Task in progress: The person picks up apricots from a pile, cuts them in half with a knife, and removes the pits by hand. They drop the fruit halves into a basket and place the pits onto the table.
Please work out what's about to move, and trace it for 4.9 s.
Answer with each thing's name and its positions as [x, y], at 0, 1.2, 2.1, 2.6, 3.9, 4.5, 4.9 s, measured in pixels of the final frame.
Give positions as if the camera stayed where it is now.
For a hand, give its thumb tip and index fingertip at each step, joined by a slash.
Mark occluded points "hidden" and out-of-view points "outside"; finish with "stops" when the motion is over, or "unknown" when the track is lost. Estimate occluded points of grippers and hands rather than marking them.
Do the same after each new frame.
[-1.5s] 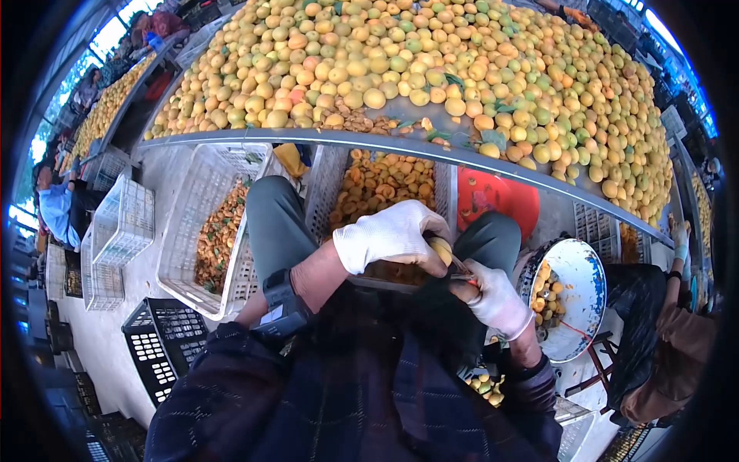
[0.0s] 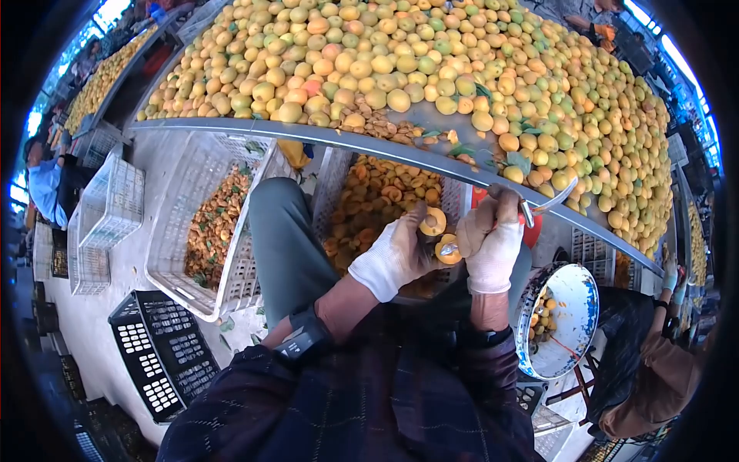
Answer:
curved knife with orange handle: [536, 210] [509, 97] [504, 107] [458, 179] [491, 162] [472, 202] [470, 208]
yellow-orange apricot: [440, 234] [435, 142] [405, 124] [407, 190] hidden hidden hidden
yellow-orange apricot: [446, 105] [446, 105] [446, 105] [446, 105] [444, 149] [451, 183] [448, 187]
left hand: [420, 204]/[445, 214] [426, 106]/[436, 119] [402, 104]/[427, 94] [417, 176]/[443, 161] [436, 145]/[452, 135] [425, 170]/[464, 162] [421, 175]/[467, 166]
right hand: [507, 192]/[489, 190] [499, 78]/[481, 81] [460, 121]/[450, 108] [441, 186]/[440, 175] [452, 176]/[463, 140] [464, 223]/[464, 207] [453, 229]/[459, 217]

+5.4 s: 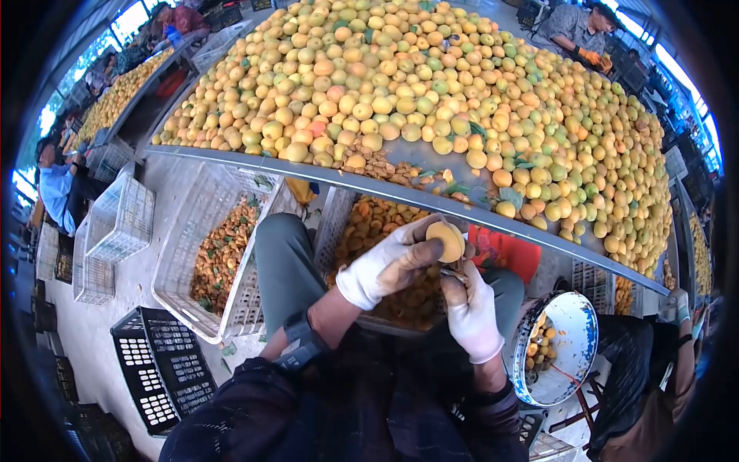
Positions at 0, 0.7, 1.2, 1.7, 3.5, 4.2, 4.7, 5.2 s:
curved knife with orange handle: [455, 268] [465, 236] [461, 254] [550, 207] [505, 144] [486, 192] [516, 175] [504, 115]
yellow-orange apricot: [445, 241] [455, 239] [447, 256] [437, 241] [423, 164] [408, 207] [421, 200] hidden
left hand: [440, 248]/[461, 231] [448, 247]/[464, 227] [450, 263]/[460, 248] [430, 234]/[449, 230] [424, 159]/[426, 151] [391, 189]/[405, 188] [405, 177]/[416, 182] [412, 138]/[413, 128]
right hand: [446, 277]/[451, 266] [453, 267]/[441, 261] [448, 283]/[442, 271] [533, 219]/[508, 216] [467, 124]/[458, 118] [456, 170]/[449, 172] [480, 144]/[473, 150] [463, 109]/[453, 108]

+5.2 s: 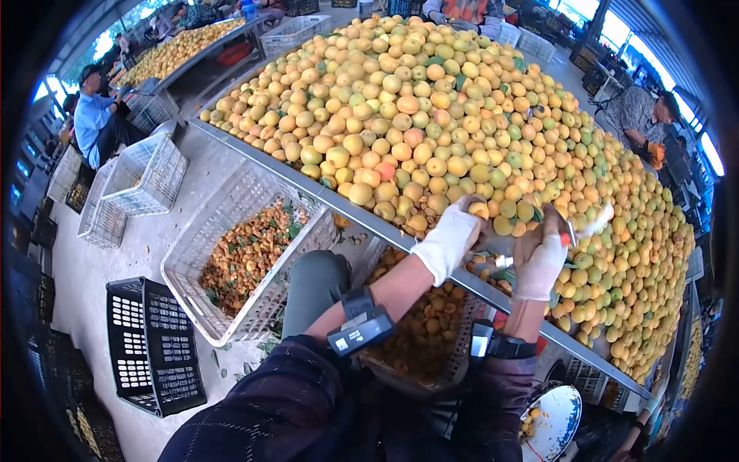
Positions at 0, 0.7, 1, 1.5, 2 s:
curved knife with orange handle: [580, 233] [521, 295] [528, 295] [513, 331] [505, 342]
greenish-yellow apricot: [360, 194] [419, 232] [458, 258] [485, 299] [501, 327]
left hand: [487, 224]/[488, 211] [372, 202]/[364, 175] [452, 281]/[466, 236] [473, 298]/[496, 284] [496, 328]/[505, 313]
right hand: [546, 215]/[536, 208] [490, 307]/[492, 294] [473, 304]/[491, 270] [496, 341]/[520, 309] [489, 358]/[503, 348]

